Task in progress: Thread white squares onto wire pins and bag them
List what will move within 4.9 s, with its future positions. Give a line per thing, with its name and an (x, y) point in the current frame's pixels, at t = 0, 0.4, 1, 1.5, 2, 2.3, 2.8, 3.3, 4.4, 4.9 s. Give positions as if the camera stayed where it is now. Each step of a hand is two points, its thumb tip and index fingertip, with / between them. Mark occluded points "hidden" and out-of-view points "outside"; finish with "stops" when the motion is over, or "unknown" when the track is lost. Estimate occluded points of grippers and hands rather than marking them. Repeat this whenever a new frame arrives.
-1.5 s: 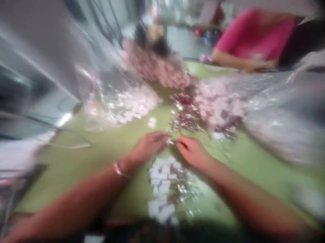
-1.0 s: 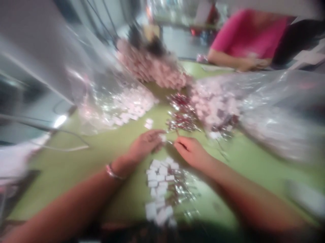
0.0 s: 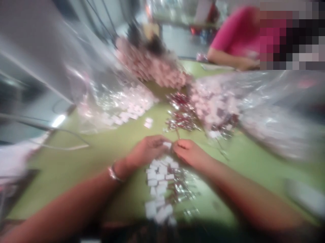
white square: (167, 145) (166, 149) (165, 154) (165, 154) (165, 154) (165, 154) (165, 154) hidden hidden hidden
white square: (147, 126) (147, 126) (150, 127) (149, 125) (159, 135) (162, 139) (166, 142) (166, 148) (166, 148) hidden
white square: (149, 121) (149, 121) (149, 121) (149, 121) (149, 121) (149, 121) (149, 121) (153, 123) (156, 131) (164, 141)
wire pin: (173, 146) (178, 158) (178, 160) (178, 160) hidden hidden hidden hidden hidden hidden
wire pin: hidden hidden hidden (176, 135) (169, 139) (170, 141) (170, 144) (179, 156) (179, 156) hidden
left hand: (168, 148)/(170, 145) (171, 155)/(174, 155) (151, 129)/(152, 127) (150, 128)/(151, 124) (161, 136)/(162, 134) (162, 141)/(164, 137) (166, 143)/(167, 140) (152, 127)/(154, 124) (157, 132)/(156, 128) (165, 144)/(168, 139)
right hand: (174, 151)/(177, 156) (178, 135)/(183, 143) (187, 127)/(185, 130) (182, 137)/(181, 140) (176, 142)/(176, 146) (175, 145)/(177, 153) (174, 146)/(175, 149) (182, 129)/(181, 131) (181, 141)/(182, 141) (182, 137)/(182, 139)

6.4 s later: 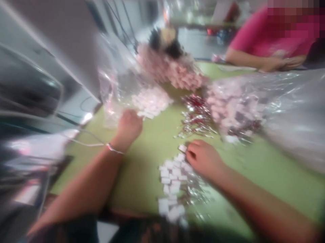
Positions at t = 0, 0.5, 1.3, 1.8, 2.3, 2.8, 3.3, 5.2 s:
white square: hidden hidden hidden (175, 137) (184, 147) (182, 153) (183, 152) hidden
wire pin: hidden hidden (187, 137) (185, 140) (188, 148) hidden hidden hidden
left hand: (145, 116)/(140, 114) (150, 118)/(149, 114) (169, 132)/(173, 130) (178, 142)/(178, 133) (182, 152)/(188, 149) (167, 129)/(164, 129) (161, 133)/(163, 132) (178, 143)/(172, 148)
right hand: (188, 152)/(191, 158) (197, 133)/(197, 133) (193, 139)/(192, 141) (191, 143)/(189, 147) (187, 150)/(192, 156) (190, 153)/(194, 160) (190, 140)/(189, 143) (189, 147)/(192, 153)

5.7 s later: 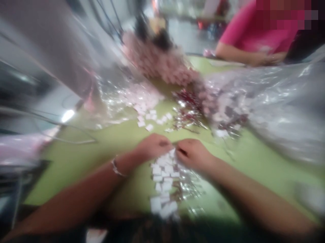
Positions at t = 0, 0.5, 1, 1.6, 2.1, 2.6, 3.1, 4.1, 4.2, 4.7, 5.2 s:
white square: (149, 127) (151, 127) (154, 125) (157, 129) (166, 135) (172, 140) hidden hidden hidden hidden hidden
white square: hidden hidden hidden hidden hidden hidden hidden (168, 132) (167, 133) (169, 135) (173, 140)
wire pin: (177, 148) (187, 157) hidden hidden hidden hidden hidden hidden hidden hidden hidden
left hand: (174, 147)/(171, 153) (153, 129)/(151, 128) (158, 128)/(158, 124) (158, 126)/(159, 124) (167, 136)/(169, 132) (171, 142)/(172, 139) (178, 153)/(178, 155) (168, 135)/(166, 128) (169, 136)/(167, 129) (169, 136)/(167, 129) (172, 142)/(171, 138)
right hand: (178, 151)/(181, 156) (187, 129)/(186, 130) (183, 140)/(180, 143) (185, 136)/(181, 138) (178, 141)/(184, 149) (178, 143)/(183, 150) (184, 132)/(179, 130) (181, 138)/(176, 138) (180, 138)/(177, 139) (180, 139)/(179, 141) (180, 142)/(182, 148)

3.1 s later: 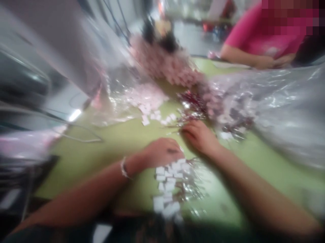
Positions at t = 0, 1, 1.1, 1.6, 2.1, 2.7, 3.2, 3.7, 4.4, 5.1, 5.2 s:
white square: hidden (172, 133) (171, 134) (172, 135) (176, 140) (185, 162) hidden hidden hidden hidden hidden
white square: hidden hidden hidden (169, 119) (169, 119) (169, 119) (166, 122) (163, 125) (169, 132) (174, 141) (174, 143)
wire pin: hidden hidden hidden hidden hidden hidden hidden (180, 129) (177, 135) (179, 141) (179, 144)
left hand: (181, 153)/(181, 155) (171, 135)/(170, 128) (173, 136)/(171, 129) (173, 136)/(171, 130) (175, 142)/(174, 139) (184, 166)/(190, 163) (163, 125)/(169, 125) (163, 126)/(163, 123) (168, 131)/(169, 130) (174, 142)/(172, 140) (175, 143)/(173, 143)
right hand: (187, 133)/(182, 131) (185, 138)/(179, 138) (184, 138)/(180, 140) (184, 139)/(182, 142) (184, 143)/(185, 149) (192, 131)/(188, 132) (183, 140)/(182, 141) (183, 134)/(181, 132) (184, 137)/(183, 140) (183, 145)/(181, 149) (181, 147)/(180, 151)

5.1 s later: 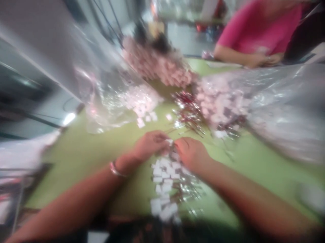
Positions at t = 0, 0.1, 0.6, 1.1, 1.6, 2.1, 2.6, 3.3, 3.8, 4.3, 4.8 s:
white square: (170, 142) (170, 145) (176, 154) hidden hidden hidden hidden hidden hidden hidden hidden
white square: (169, 117) (169, 117) (169, 117) (172, 117) (159, 123) (170, 132) (171, 136) (177, 148) (176, 151) hidden hidden
wire pin: (175, 142) (175, 145) (186, 155) hidden hidden hidden hidden hidden hidden hidden hidden
wire pin: hidden hidden hidden (185, 128) (181, 131) (179, 136) (179, 137) (182, 147) (184, 156) hidden hidden
pile of white squares on pins: (172, 186) (172, 186) (172, 186) (172, 186) (172, 186) (172, 186) (172, 186) (172, 186) (172, 186) (177, 193) (178, 191)
left hand: (170, 143)/(168, 141) (171, 144)/(169, 144) (174, 147)/(173, 152) (168, 121)/(176, 122) (162, 124)/(160, 124) (170, 130)/(172, 129) (172, 133)/(169, 137) (176, 147)/(178, 147) (175, 148)/(174, 153) (196, 181)/(192, 177) unknown
right hand: (179, 146)/(178, 150) (177, 148)/(176, 152) (190, 128)/(190, 129) (190, 131)/(188, 132) (187, 134)/(185, 136) (185, 138)/(183, 141) (186, 139)/(187, 146) (183, 146)/(186, 150) (187, 134)/(187, 136) (189, 135)/(188, 137) (193, 125)/(190, 126)

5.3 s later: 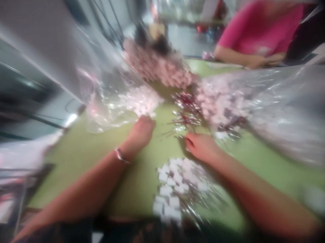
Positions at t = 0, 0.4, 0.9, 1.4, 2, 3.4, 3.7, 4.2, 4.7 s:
white square: hidden (161, 128) (172, 138) (175, 143) hidden (173, 151) (173, 151) (173, 151) hidden
white square: hidden hidden hidden hidden hidden (151, 130) (154, 133) (163, 139) (164, 145)
wire pin: (181, 137) (175, 148) (179, 141) (180, 143) hidden hidden hidden hidden hidden
wire pin: hidden hidden hidden hidden hidden (170, 136) (167, 138) (169, 139) (169, 145)
left hand: (151, 127)/(154, 130) (161, 125)/(163, 126) (175, 133)/(172, 137) (175, 141)/(175, 143) (171, 149)/(169, 153) (151, 131)/(154, 127) (156, 132)/(155, 130) (163, 137)/(163, 136) (167, 144)/(163, 143)
right hand: (188, 140)/(188, 144) (177, 152)/(176, 157) (184, 143)/(184, 147) (184, 145)/(186, 150) (188, 140)/(188, 145) (178, 138)/(178, 143) (176, 139)/(176, 144) (175, 141)/(176, 146) (174, 145)/(175, 150)

